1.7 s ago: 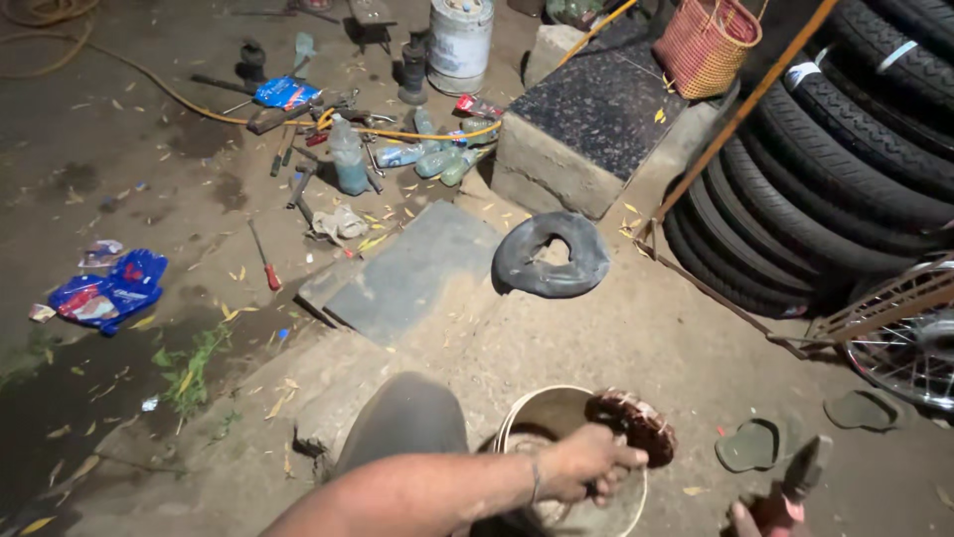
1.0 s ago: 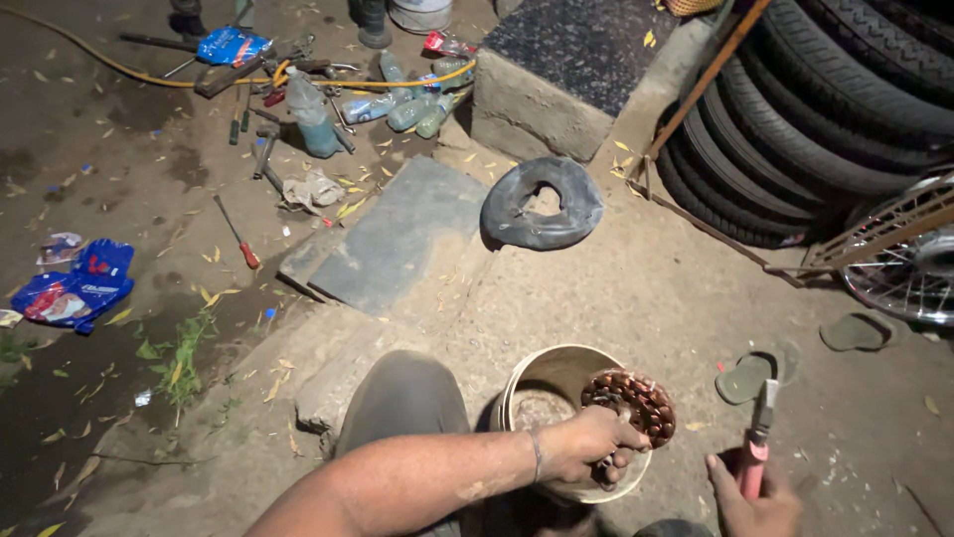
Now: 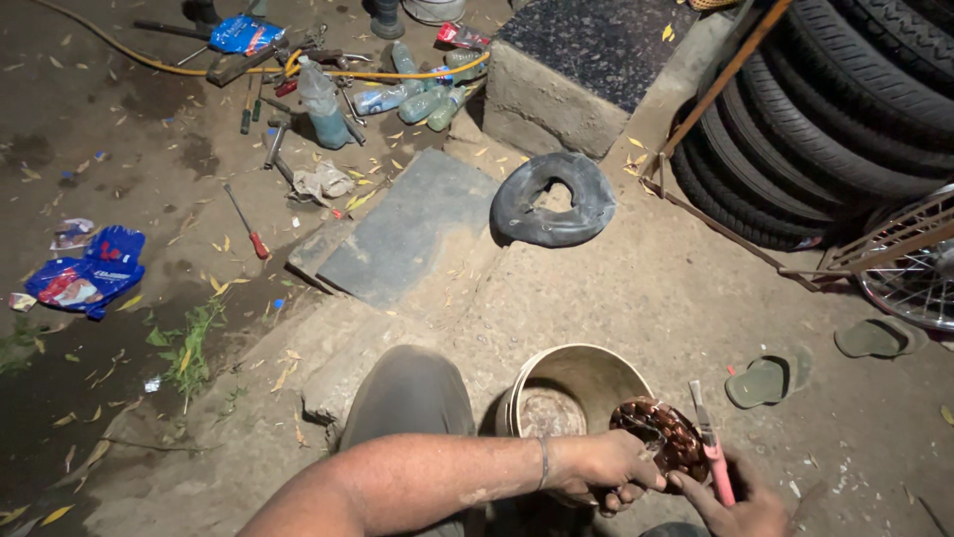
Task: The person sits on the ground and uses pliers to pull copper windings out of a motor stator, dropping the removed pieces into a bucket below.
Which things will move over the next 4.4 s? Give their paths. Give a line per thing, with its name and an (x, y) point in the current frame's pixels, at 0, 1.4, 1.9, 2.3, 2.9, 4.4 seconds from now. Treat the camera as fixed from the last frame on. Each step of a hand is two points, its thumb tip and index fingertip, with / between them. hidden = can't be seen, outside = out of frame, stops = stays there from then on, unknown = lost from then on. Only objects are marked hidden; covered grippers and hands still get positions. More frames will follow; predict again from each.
copper-wound motor stator: (660, 439) (673, 457) (704, 445) (642, 420) (637, 422) (621, 385)
pink-handled pliers: (711, 445) (729, 439) (794, 436) (715, 425) (708, 426) (741, 422)
left hand: (663, 486)/(653, 487) (662, 450)/(647, 484) (647, 381)/(635, 380) (635, 411)/(642, 405) (635, 404)/(643, 397) (615, 364)/(620, 354)
right hand: (681, 476)/(709, 447) (690, 467)/(704, 456) (740, 454)/(744, 457) (684, 430)/(678, 429) (686, 439)/(676, 440) (712, 452)/(709, 421)

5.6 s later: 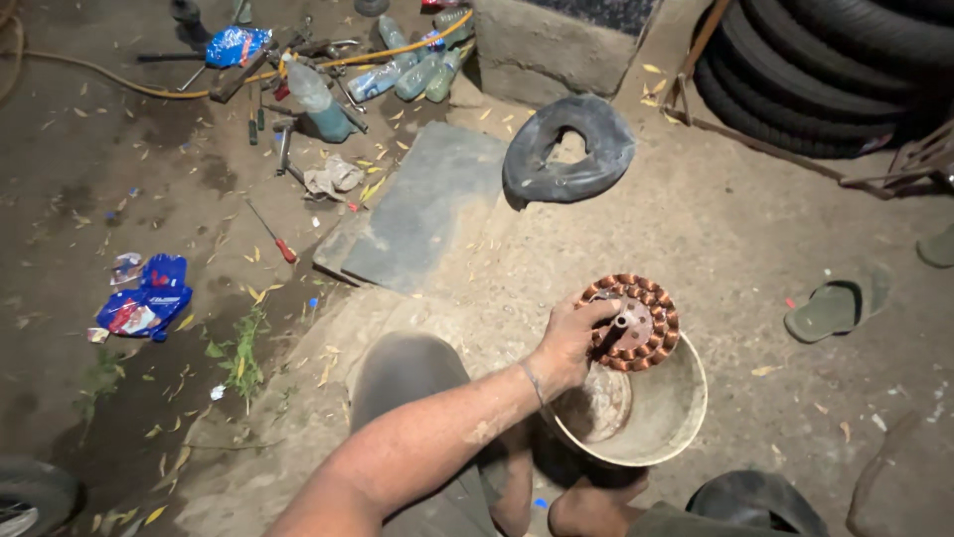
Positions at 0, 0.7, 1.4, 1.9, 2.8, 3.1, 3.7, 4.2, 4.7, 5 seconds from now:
copper-wound motor stator: (629, 321) (628, 307) (621, 303) (635, 295) (651, 319) (639, 316) (641, 315) (642, 301) (633, 305) (644, 301)
pink-handled pliers: hidden (751, 394) (648, 392) (661, 380) (665, 387) (646, 388) (662, 384) (673, 360) (661, 363) (663, 371)
left hand: (616, 302)/(621, 292) (611, 292)/(619, 274) (612, 297)/(618, 269) (621, 295)/(633, 265) (649, 311)/(648, 293) (633, 311)/(629, 292) (639, 314)/(633, 302) (642, 306)/(644, 274) (634, 299)/(633, 281) (637, 299)/(643, 277)
right hand: (866, 463)/(912, 445) (706, 437)/(731, 423) (649, 454)/(619, 427) (658, 435)/(634, 389) (630, 423)/(645, 399) (633, 425)/(645, 403) (652, 411)/(678, 392) (655, 406)/(699, 382) (642, 407)/(655, 391) (675, 426)/(653, 388)

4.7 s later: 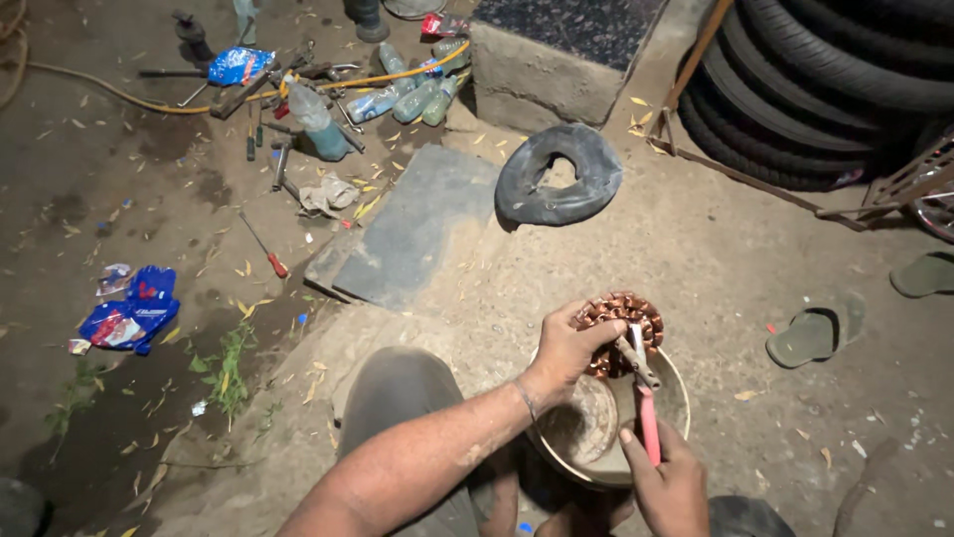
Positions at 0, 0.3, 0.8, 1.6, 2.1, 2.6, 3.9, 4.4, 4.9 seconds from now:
pink-handled pliers: (645, 391) (648, 399) (647, 412) (652, 399) (640, 410) (688, 399) (681, 418) (774, 341) (748, 387)
left hand: (619, 327)/(619, 309) (623, 327)/(628, 305) (626, 338)/(627, 322) (616, 340)/(609, 324) (619, 333)/(626, 322) (613, 314)/(621, 311) (628, 326)/(625, 324) (639, 330)/(629, 319) (621, 327)/(625, 320)
right hand: (627, 435)/(640, 418) (660, 455)/(638, 416) (614, 455)/(611, 459) (637, 439)/(659, 407) (635, 448)/(616, 451) (683, 444)/(660, 439) (650, 387)/(635, 392) (679, 376)/(665, 383) (689, 413)/(671, 421)

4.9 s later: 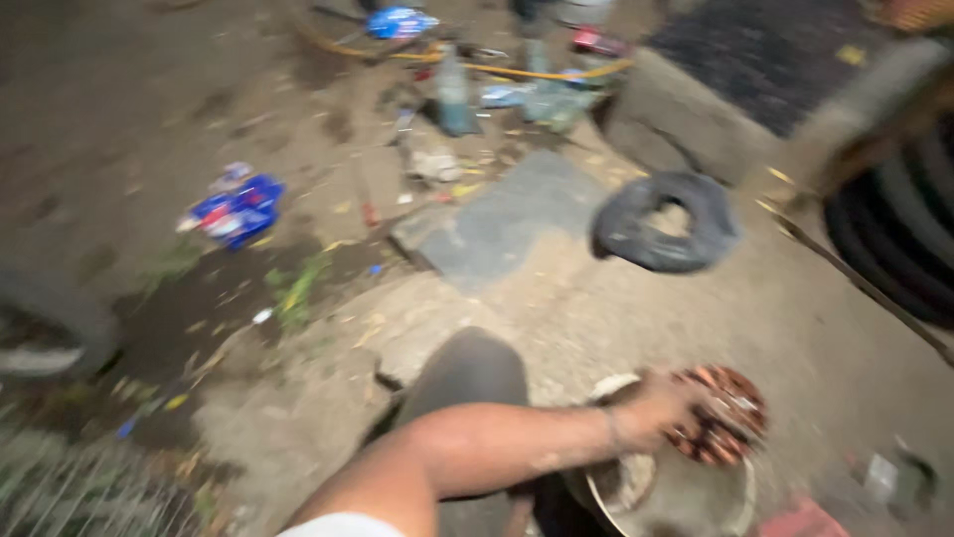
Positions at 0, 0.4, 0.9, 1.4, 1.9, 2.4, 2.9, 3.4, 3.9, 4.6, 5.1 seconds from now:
copper-wound motor stator: (715, 413) (718, 387) (726, 404) (740, 393) (735, 396) (717, 411) (704, 401) (713, 404) (705, 412) (698, 401) (712, 404)
pink-handled pliers: (827, 512) (756, 521) (716, 496) (741, 499) (733, 505) (695, 478) (693, 466) (711, 493) (685, 483) (697, 471) (692, 482)
left hand: (708, 396)/(714, 391) (698, 380)/(715, 354) (710, 390)/(730, 367) (720, 394)/(743, 369) (721, 396)/(747, 368) (719, 404)/(725, 380) (711, 396)/(715, 378) (703, 412)/(716, 387) (709, 406)/(712, 388) (701, 393)/(707, 374) (711, 396)/(721, 375)
right hand: (748, 510)/(724, 510) outside outside/(667, 521) outside outside/(702, 528) (653, 495)/(643, 518) (664, 496)/(649, 488) outside (658, 494)/(664, 498) (676, 510)/(658, 484) (654, 506)/(636, 529)

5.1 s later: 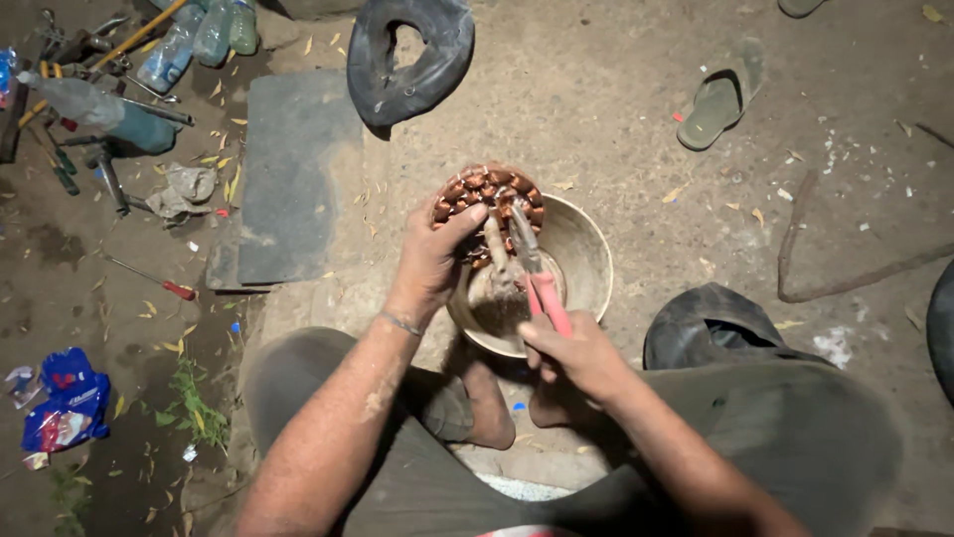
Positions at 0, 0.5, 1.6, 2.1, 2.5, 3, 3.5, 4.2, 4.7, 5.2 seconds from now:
copper-wound motor stator: (489, 212) (482, 231) (495, 212) (493, 207) (510, 203) (497, 214) (489, 213) (500, 220) stops
pink-handled pliers: (538, 277) (563, 264) (545, 274) (560, 276) (575, 261) (545, 272) stops
left hand: (478, 209)/(479, 179) (470, 220)/(476, 205) (478, 211)/(484, 170) (477, 218)/(505, 178) (504, 205)/(513, 166) (491, 213)/(482, 192) (484, 212)/(483, 184) (500, 216)/(490, 193) (499, 218)/(489, 202) (489, 216)/(480, 197)
right hand: (524, 326)/(531, 350) (543, 312)/(545, 324) (565, 330)/(532, 315) (572, 336)/(537, 310) (578, 327)/(562, 328) (547, 307)/(551, 290) (546, 329)/(521, 329) (533, 313)/(545, 293) (546, 299)/(563, 283) (531, 311)/(548, 286)

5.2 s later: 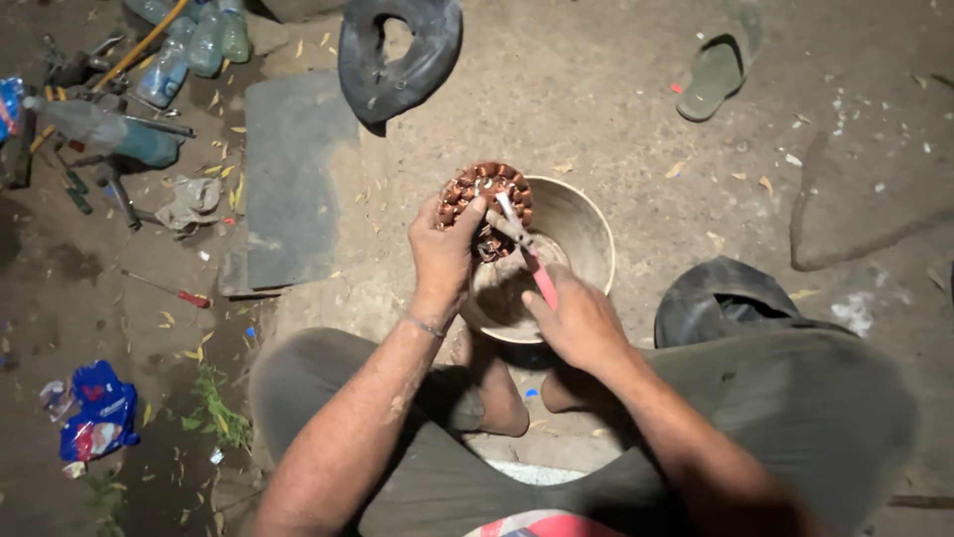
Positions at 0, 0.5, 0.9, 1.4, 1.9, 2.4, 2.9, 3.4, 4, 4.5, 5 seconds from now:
pink-handled pliers: (535, 261) (534, 267) (540, 269) (529, 280) (539, 284) (529, 272) (539, 273) (547, 264) (527, 268) (536, 269) (553, 273)
left hand: (479, 203)/(469, 185) (469, 204)/(464, 177) (484, 198)/(487, 187) (470, 206)/(469, 201) (471, 197)/(475, 184) (474, 193)/(481, 168) (460, 192)/(473, 158) (483, 194)/(479, 160) (479, 207)/(474, 183) (481, 204)/(481, 170) (492, 208)/(492, 169)
right hand: (529, 297)/(545, 271) (561, 323)/(523, 301) (537, 304)/(556, 279) (518, 328)/(511, 322) (528, 341)/(514, 317) (542, 352)/(499, 306) (556, 336)/(517, 323) (526, 320)/(535, 314) (521, 310)/(530, 292) (544, 319)/(510, 302) (553, 332)/(530, 306)

